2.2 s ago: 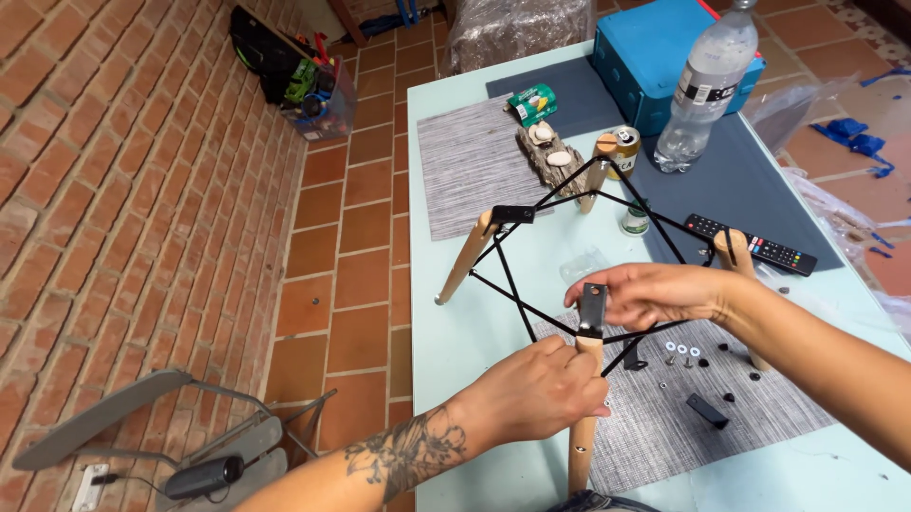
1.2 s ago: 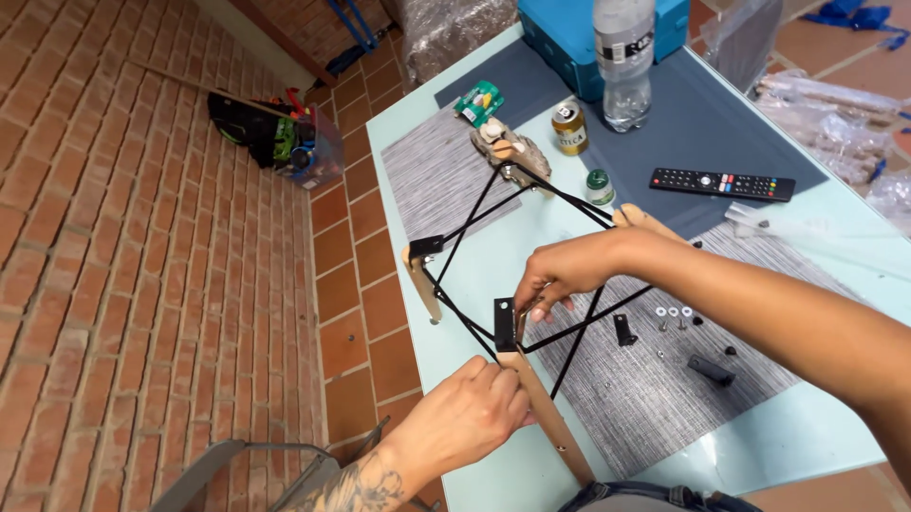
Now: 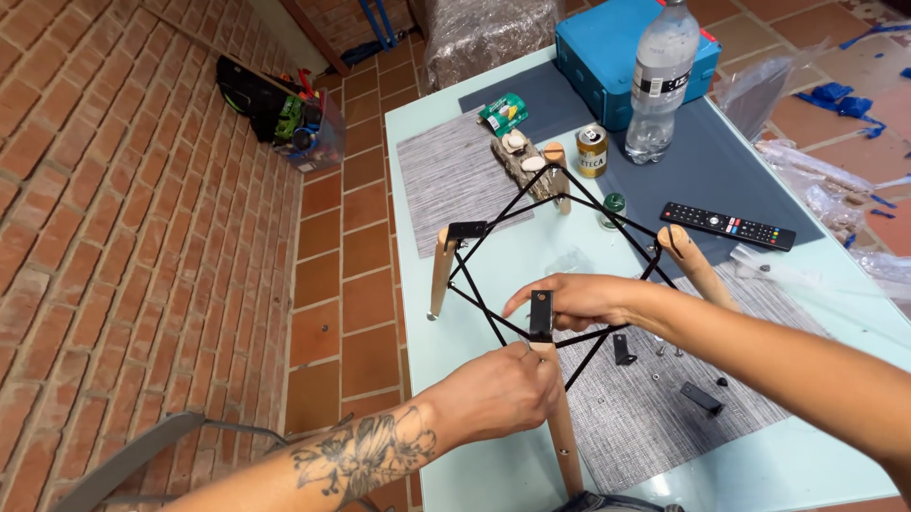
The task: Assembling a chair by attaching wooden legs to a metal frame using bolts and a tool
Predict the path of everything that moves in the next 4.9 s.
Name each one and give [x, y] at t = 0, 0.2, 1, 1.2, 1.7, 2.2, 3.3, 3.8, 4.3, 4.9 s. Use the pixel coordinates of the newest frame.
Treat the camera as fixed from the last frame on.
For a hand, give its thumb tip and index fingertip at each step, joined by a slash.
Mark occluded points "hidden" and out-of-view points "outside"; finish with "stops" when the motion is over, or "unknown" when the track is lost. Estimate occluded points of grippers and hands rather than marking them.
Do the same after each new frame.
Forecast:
small silver wrench: hidden hidden [550, 314] [550, 314] hidden hidden [555, 325] hidden hidden [533, 273]
left hand: [540, 385]/[538, 382] [539, 385]/[534, 388] [536, 381]/[543, 370] [543, 386]/[540, 376] [536, 385]/[543, 385] [541, 386]/[539, 376] [539, 385]/[541, 378] [551, 390]/[542, 381] [555, 399]/[548, 382] [554, 390]/[542, 389]
right hand: [540, 310]/[512, 324] [536, 315]/[566, 313] [551, 310]/[559, 332] [546, 307]/[554, 327] [525, 316]/[568, 329] [540, 310]/[547, 327] [580, 346]/[576, 335] [549, 317]/[578, 325] [551, 309]/[569, 322] [539, 249]/[534, 275]

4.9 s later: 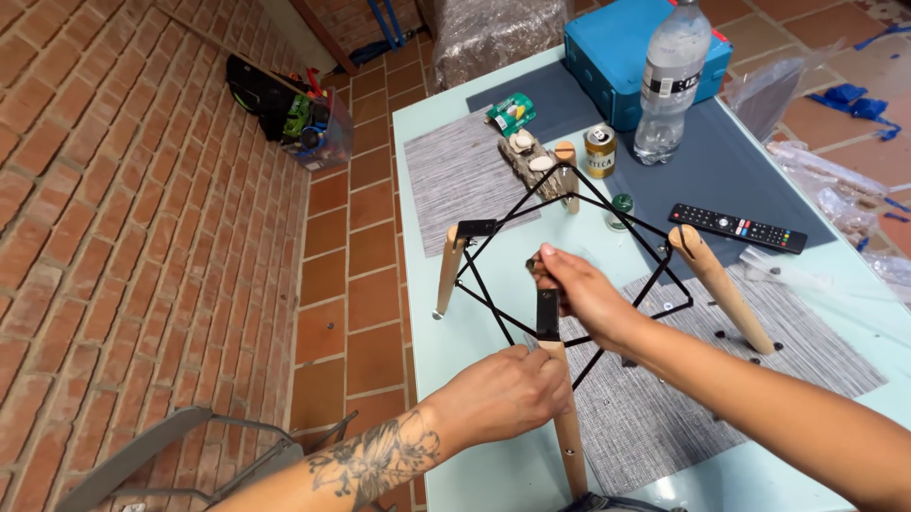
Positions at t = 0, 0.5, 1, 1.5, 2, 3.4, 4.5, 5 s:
black metal chair frame with wooden legs: [564, 270] [563, 251] [573, 246] stops
small silver wrench: [537, 270] hidden hidden hidden hidden [558, 304] [561, 317] [564, 318]
left hand: [558, 386]/[545, 386] [568, 394]/[532, 388] [575, 392]/[532, 389] [571, 406]/[531, 390] [573, 402]/[541, 381] [579, 389]/[550, 370] [571, 390]/[541, 383] [555, 372]/[541, 383]
right hand: [543, 247]/[538, 272] [546, 295]/[555, 316] [549, 310]/[565, 314] [538, 321]/[564, 328] [539, 329]/[565, 327] [548, 279]/[569, 312] [539, 301]/[525, 318] [542, 295]/[533, 311]

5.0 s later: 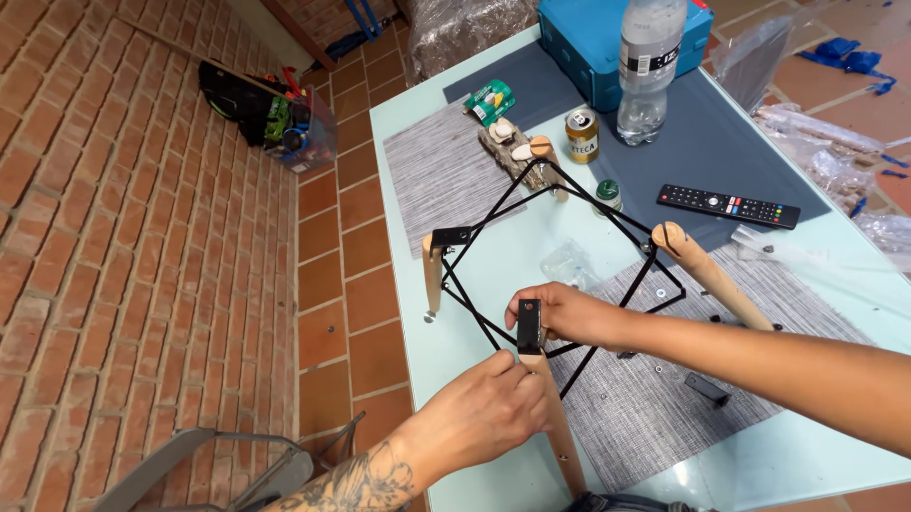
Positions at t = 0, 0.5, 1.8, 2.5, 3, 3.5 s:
left hand: [534, 399]/[521, 409] [558, 420]/[530, 399] [550, 414]/[523, 418] [554, 414]/[519, 415] [552, 420]/[524, 407] [547, 418]/[528, 417]
right hand: [520, 312]/[511, 330] [514, 310]/[501, 331] [543, 343]/[526, 335] [522, 318]/[537, 337] [516, 322]/[538, 337] [532, 349]/[547, 343]

